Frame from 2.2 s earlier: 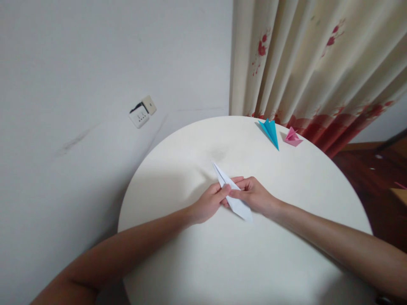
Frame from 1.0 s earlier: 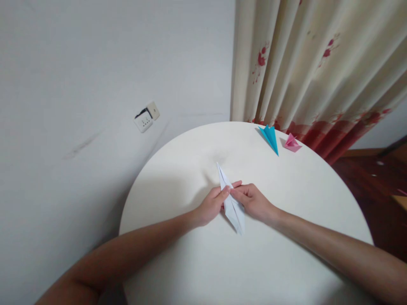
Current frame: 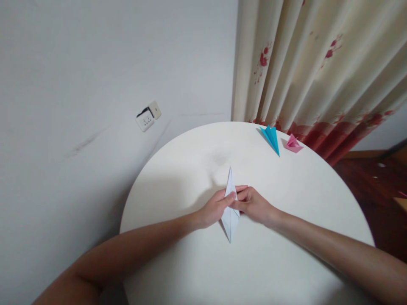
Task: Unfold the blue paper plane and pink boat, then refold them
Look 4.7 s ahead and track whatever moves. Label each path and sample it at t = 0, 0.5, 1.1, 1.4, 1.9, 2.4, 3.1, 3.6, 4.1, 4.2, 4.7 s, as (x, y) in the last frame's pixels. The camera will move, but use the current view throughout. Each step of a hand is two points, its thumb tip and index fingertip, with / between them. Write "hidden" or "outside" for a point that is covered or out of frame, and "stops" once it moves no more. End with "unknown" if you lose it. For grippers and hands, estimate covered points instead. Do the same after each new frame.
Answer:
white folded origami paper: (230, 204) (232, 218) (235, 194) (239, 200) (246, 219) (234, 179) (234, 179) (236, 178) (234, 180) stops
left hand: (239, 192)/(248, 188) (220, 168)/(235, 173) (231, 186)/(225, 178) (235, 190)/(229, 184) (244, 227)/(235, 245) (236, 187)/(238, 202) (238, 188)/(240, 203) (232, 184)/(237, 194) (233, 185)/(232, 191) (234, 186)/(233, 191) (237, 188)/(239, 190)
right hand: (228, 204)/(229, 214) (228, 217)/(232, 224) (237, 196)/(234, 193) (237, 205)/(239, 206) (239, 227)/(238, 222) (248, 175)/(247, 189) (255, 164)/(247, 177) (238, 181)/(244, 194) (236, 184)/(238, 191) (235, 185)/(238, 185) (235, 186)/(238, 188)

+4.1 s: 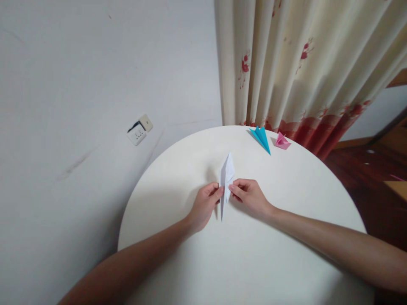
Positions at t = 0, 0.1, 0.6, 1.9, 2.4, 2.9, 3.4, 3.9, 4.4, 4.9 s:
white folded origami paper: (226, 183) (225, 183) (224, 185) (227, 184) (226, 185) (224, 181) (225, 181) (223, 177) (216, 182) (224, 185)
left hand: (226, 188)/(226, 194) (226, 189)/(227, 193) (229, 190)/(232, 192) (225, 188)/(226, 190) (228, 191)/(225, 191) (229, 191)/(229, 192) (228, 190)/(226, 190) (225, 189)/(226, 194) (219, 186)/(220, 187) (223, 189)/(223, 191)
right hand: (228, 186)/(231, 194) (227, 188)/(231, 187) (227, 189)/(231, 190) (228, 189)/(230, 192) (228, 189)/(234, 186) (228, 189)/(233, 188) (227, 190)/(232, 192) (228, 189)/(232, 194) (232, 196)/(229, 195) (228, 191)/(233, 186)

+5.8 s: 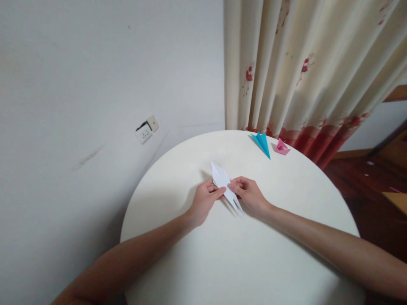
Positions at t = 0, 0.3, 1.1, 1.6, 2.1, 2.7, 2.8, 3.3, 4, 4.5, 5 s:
white folded origami paper: (225, 186) (222, 183) (221, 182) (219, 235) (223, 221) (227, 197) (227, 195) (228, 196) (225, 198) (229, 193) (228, 192)
left hand: (228, 187)/(225, 182) (227, 187)/(227, 184) (219, 179)/(212, 168) (232, 238)/(232, 238) (239, 208)/(238, 217) (227, 186)/(230, 187) (226, 185)/(225, 180) (223, 192)/(226, 186) (223, 191)/(223, 190) (226, 191)/(225, 192) (224, 186)/(220, 181)
right hand: (228, 185)/(232, 188) (226, 190)/(233, 202) (230, 200)/(234, 207) (246, 239)/(250, 237) (233, 197)/(238, 202) (228, 187)/(231, 199) (229, 186)/(230, 193) (234, 186)/(228, 187) (233, 195)/(225, 191) (229, 187)/(232, 191) (229, 186)/(233, 181)

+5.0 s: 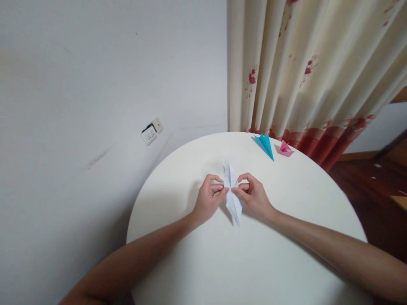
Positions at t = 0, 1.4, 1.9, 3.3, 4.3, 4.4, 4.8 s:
white folded origami paper: (232, 194) (229, 194) (231, 199) (233, 195) (229, 182) (229, 181) (229, 190)
left hand: (228, 188)/(224, 182) (229, 186)/(224, 184) (232, 190)/(231, 197) (231, 189)/(223, 176) (231, 191)/(230, 184) (231, 191)/(230, 184) (232, 192)/(233, 191)
right hand: (233, 188)/(237, 183) (233, 187)/(238, 190) (233, 186)/(235, 192) (234, 187)/(239, 197) (234, 189)/(237, 193) (234, 190)/(236, 193) (232, 193)/(233, 186)

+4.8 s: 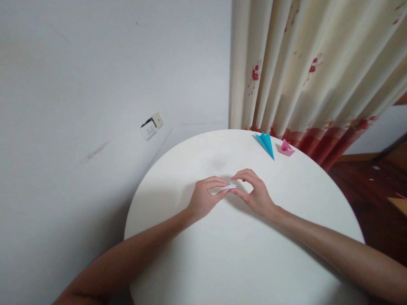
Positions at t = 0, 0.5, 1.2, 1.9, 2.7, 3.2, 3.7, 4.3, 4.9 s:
white folded origami paper: (229, 187) (231, 195) (230, 201) (233, 186) (229, 184) (231, 186) (229, 193) (230, 201) (232, 203)
left hand: (231, 189)/(232, 188) (230, 187)/(229, 183) (230, 187)/(230, 190) (232, 191)/(230, 191) (230, 186)/(226, 195) (226, 185)/(226, 185) (228, 189)/(227, 190) (233, 196)/(229, 197) (233, 194)/(229, 196)
right hand: (231, 190)/(232, 183) (232, 187)/(234, 191) (231, 187)/(232, 195) (238, 178)/(246, 185) (231, 189)/(238, 195) (232, 199)/(232, 190) (247, 193)/(236, 186) (231, 196)/(237, 199) (233, 193)/(237, 199)

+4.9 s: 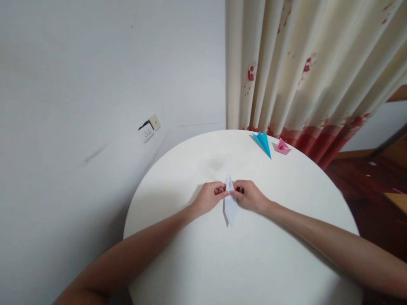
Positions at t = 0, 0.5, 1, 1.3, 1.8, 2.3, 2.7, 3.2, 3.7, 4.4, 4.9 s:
white folded origami paper: (230, 202) (232, 208) (231, 209) (233, 209) (236, 215) (238, 215) (239, 214) (239, 209) (238, 210) (237, 209) (232, 208)
left hand: (231, 192)/(227, 195) (228, 187)/(227, 189) (230, 188)/(228, 189) (230, 187)/(227, 188) (229, 191)/(227, 189) (227, 192)/(226, 193) (225, 188)/(227, 190) (230, 189)/(231, 191) (230, 191)/(227, 189) (232, 192)/(231, 189) (229, 190)/(232, 187)
right hand: (230, 192)/(235, 197) (228, 189)/(233, 197) (230, 184)/(231, 190) (227, 190)/(229, 194) (228, 194)/(229, 198) (228, 195)/(228, 199) (227, 192)/(231, 197) (229, 189)/(230, 193) (228, 189)/(230, 194) (230, 186)/(232, 192) (231, 185)/(233, 190)

